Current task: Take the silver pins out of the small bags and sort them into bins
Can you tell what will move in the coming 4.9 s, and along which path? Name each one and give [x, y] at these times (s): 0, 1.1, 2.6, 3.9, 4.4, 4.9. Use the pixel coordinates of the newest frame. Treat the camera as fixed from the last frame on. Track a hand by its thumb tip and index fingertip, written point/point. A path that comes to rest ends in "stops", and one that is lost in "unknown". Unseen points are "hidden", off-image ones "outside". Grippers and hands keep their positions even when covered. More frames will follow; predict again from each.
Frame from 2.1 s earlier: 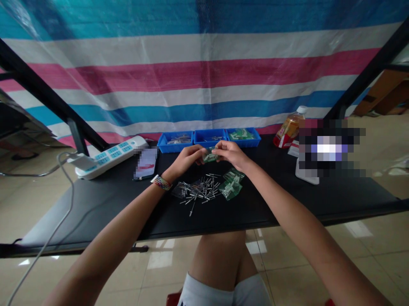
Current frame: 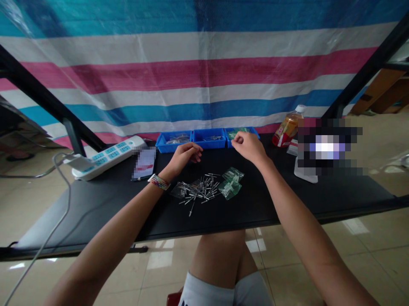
small green plastic bag: [233, 176] [212, 152] [250, 127] hidden hidden hidden
left hand: [200, 149]/[201, 151] [210, 154]/[203, 160] [205, 154]/[207, 152] [205, 156]/[207, 154] [205, 154]/[207, 154] [208, 153]/[207, 160]
right hand: [231, 145]/[235, 146] [206, 154]/[210, 151] [251, 128]/[248, 124] [212, 173]/[211, 174] [213, 164]/[209, 160] [210, 155]/[212, 153]

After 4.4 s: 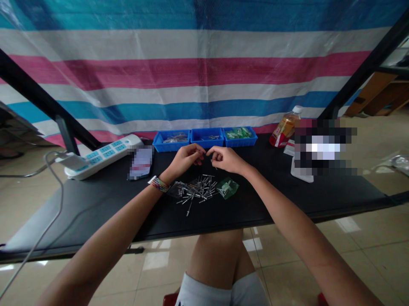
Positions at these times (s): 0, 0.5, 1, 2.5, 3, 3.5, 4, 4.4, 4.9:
silver pin: hidden hidden hidden hidden [208, 148] [207, 150] [207, 150] [206, 149] [215, 140]
right hand: [211, 163]/[207, 160] [208, 154]/[210, 152] [209, 153]/[213, 151] [214, 176]/[213, 176] [209, 153]/[212, 154] [208, 148]/[211, 153] [210, 150]/[212, 152] [210, 150]/[212, 148] [217, 141]/[221, 142]

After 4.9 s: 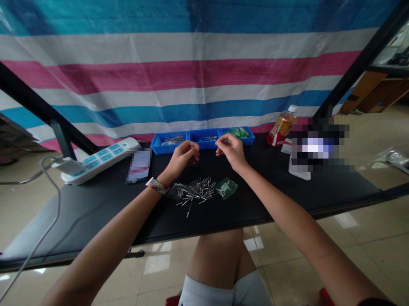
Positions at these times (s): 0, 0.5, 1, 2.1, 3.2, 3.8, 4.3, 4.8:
left hand: [200, 150]/[198, 150] [198, 148]/[197, 149] [197, 149]/[198, 149] [207, 160]/[204, 159] [205, 151]/[201, 154] [204, 154]/[201, 155] [202, 151]/[200, 157] [202, 151]/[200, 153]
right hand: [215, 142]/[219, 143] [215, 152]/[211, 151] [210, 179]/[209, 180] [206, 149]/[210, 150] [208, 151]/[212, 149] stops

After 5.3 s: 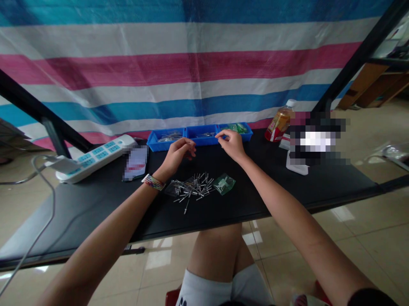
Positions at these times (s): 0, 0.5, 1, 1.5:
left hand: [195, 145]/[194, 146] [193, 146]/[193, 147] [203, 152]/[200, 161] [203, 151]/[198, 153]
right hand: [217, 140]/[213, 140] [206, 173]/[204, 174] [207, 152]/[210, 150] [207, 148]/[209, 148]

